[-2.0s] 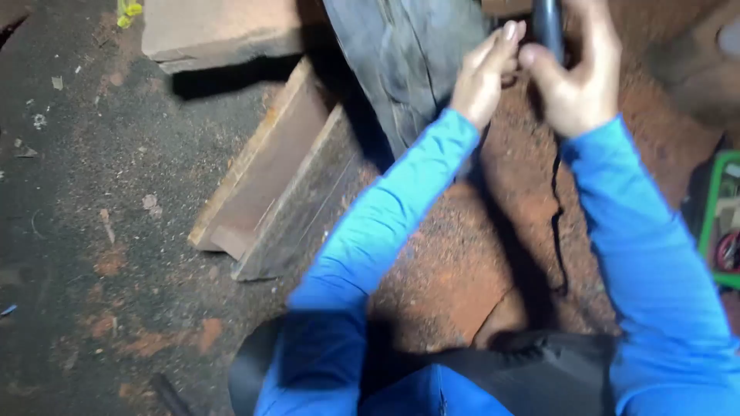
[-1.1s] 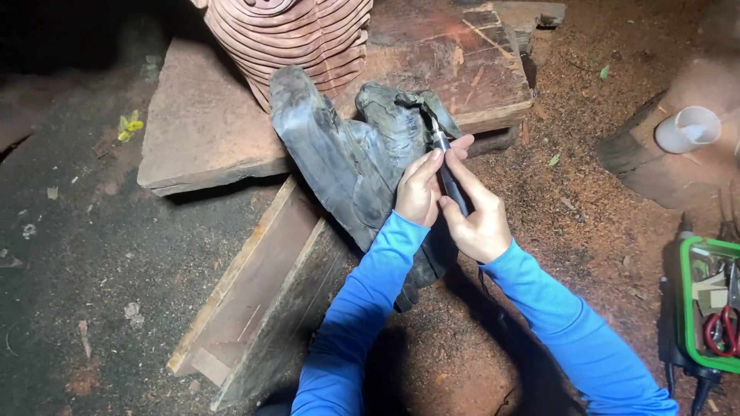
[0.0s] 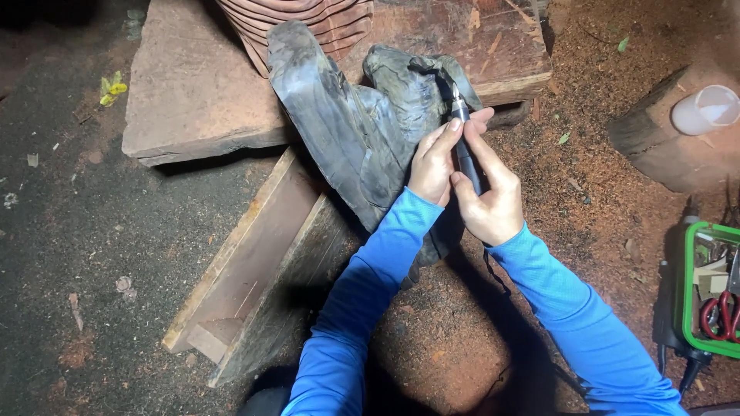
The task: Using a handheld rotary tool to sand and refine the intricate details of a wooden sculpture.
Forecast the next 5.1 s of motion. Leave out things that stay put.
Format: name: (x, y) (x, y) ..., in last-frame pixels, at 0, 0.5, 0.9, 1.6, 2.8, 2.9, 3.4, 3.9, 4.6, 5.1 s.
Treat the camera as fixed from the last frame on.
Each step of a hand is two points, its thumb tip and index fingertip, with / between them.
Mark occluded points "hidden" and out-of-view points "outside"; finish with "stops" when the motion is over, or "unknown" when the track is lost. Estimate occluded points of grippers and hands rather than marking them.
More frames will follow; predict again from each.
black corded rotary tool: (466, 151) (464, 151) (465, 151) (467, 152) (479, 154) (479, 153) (475, 152) (476, 153) (486, 174) (473, 160)
left hand: (459, 120)/(484, 125) (461, 115)/(480, 114) (471, 102)/(476, 108) (473, 106)/(477, 109) (469, 119)/(489, 117) (470, 118)/(491, 118) (468, 115)/(485, 115) (470, 116)/(486, 120) (474, 138)/(487, 137) (466, 116)/(477, 118)
right hand: (457, 176)/(466, 127) (458, 174)/(467, 125) (458, 173)/(465, 124) (460, 174)/(470, 124) (475, 177)/(477, 128) (475, 175)/(478, 127) (470, 172)/(475, 124) (473, 176)/(474, 128) (487, 197)/(481, 151) (468, 178)/(467, 128)

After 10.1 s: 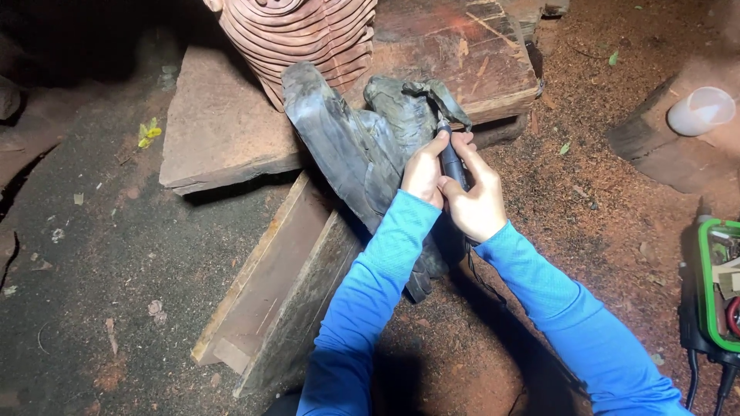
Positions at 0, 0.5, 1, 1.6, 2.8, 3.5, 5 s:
black corded rotary tool: (452, 163) (461, 168) (445, 150) (449, 150) (449, 147) (449, 146) (432, 142)
left hand: (451, 127)/(463, 132) (453, 135)/(463, 141) (447, 114)/(459, 123) (448, 117)/(459, 128) (445, 114)/(457, 126) (440, 117)/(457, 128) (417, 118)/(437, 122)
right hand: (443, 180)/(454, 137) (453, 188)/(462, 144) (442, 171)/(442, 126) (438, 165)/(442, 120) (442, 161)/(442, 116) (444, 165)/(444, 118) (431, 155)/(410, 117)

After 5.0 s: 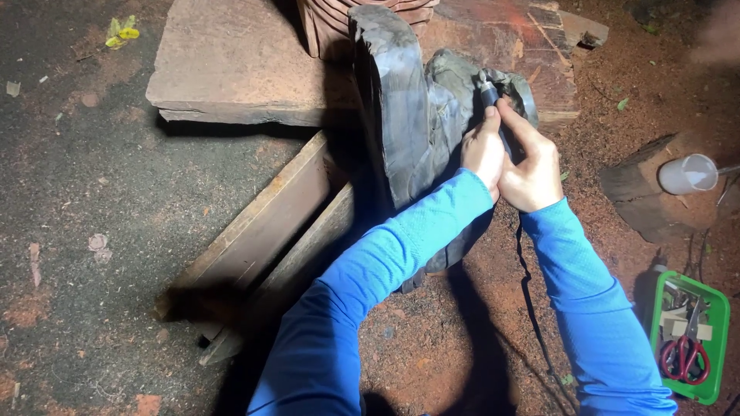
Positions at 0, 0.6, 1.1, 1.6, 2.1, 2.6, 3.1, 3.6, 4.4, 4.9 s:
black corded rotary tool: (503, 133) (505, 133) (505, 132) (506, 130) (511, 132) (511, 137) (514, 134) (518, 137) (514, 137) (520, 138)
left hand: (496, 102)/(505, 112) (491, 103)/(502, 111) (490, 102)/(500, 110) (500, 99)/(507, 106) (509, 103)/(515, 109) (512, 108)/(513, 115) (520, 106)/(515, 117) (532, 104)/(519, 120) (519, 108)/(519, 115) (538, 104)/(513, 119)
right hand: (502, 147)/(499, 98) (499, 143)/(495, 98) (499, 145)/(496, 96) (500, 141)/(505, 97) (506, 144)/(512, 98) (509, 151)/(508, 104) (512, 150)/(517, 105) (515, 151)/(524, 106) (513, 152)/(523, 104) (519, 153)/(532, 106)

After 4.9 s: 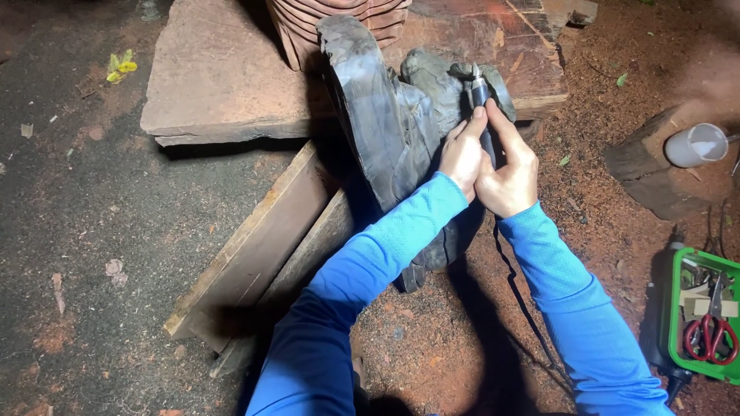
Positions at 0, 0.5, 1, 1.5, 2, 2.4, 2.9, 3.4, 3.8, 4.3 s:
black corded rotary tool: (487, 132) (483, 131) (481, 135) (501, 183) (483, 161) (482, 159) (481, 150) (482, 147) stops
left hand: (497, 97)/(483, 113) (491, 100)/(485, 115) (481, 108)/(473, 128) (493, 170)/(500, 176) (479, 141)/(470, 150) (476, 142)/(469, 149) (469, 138)/(466, 149) (471, 137)/(474, 144) (472, 136)/(472, 138) (470, 136)/(466, 135)
right hand: (487, 147)/(490, 99) (484, 147)/(483, 102) (486, 161)/(475, 117) (494, 205)/(493, 165) (476, 178)/(472, 135) (476, 180)/(471, 136) (485, 169)/(468, 131) (485, 165)/(469, 128) (488, 164)/(470, 128) (493, 160)/(466, 125)

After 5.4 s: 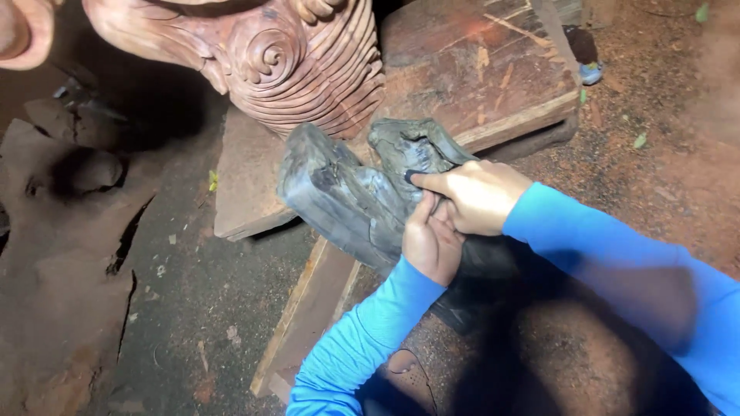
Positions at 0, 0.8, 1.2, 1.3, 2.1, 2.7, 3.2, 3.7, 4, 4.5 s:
black corded rotary tool: (437, 190) (445, 189) (446, 189) (449, 190) (451, 195) stops
left hand: (425, 187)/(453, 180) (436, 192)/(458, 184) (433, 194)/(450, 188) (433, 194)/(454, 187) (437, 202)/(451, 195) (435, 198)/(454, 191) (440, 196)/(457, 189) (449, 188)/(454, 185) (453, 191)/(457, 187) (454, 194)/(458, 190)
right hand: (454, 205)/(419, 185) (471, 202)/(420, 182) (472, 201)/(421, 184) (470, 201)/(421, 184) (472, 208)/(426, 192) (472, 207)/(428, 188) (470, 210)/(430, 184) (466, 219)/(437, 188) (455, 223)/(436, 187) (455, 221)/(435, 186)

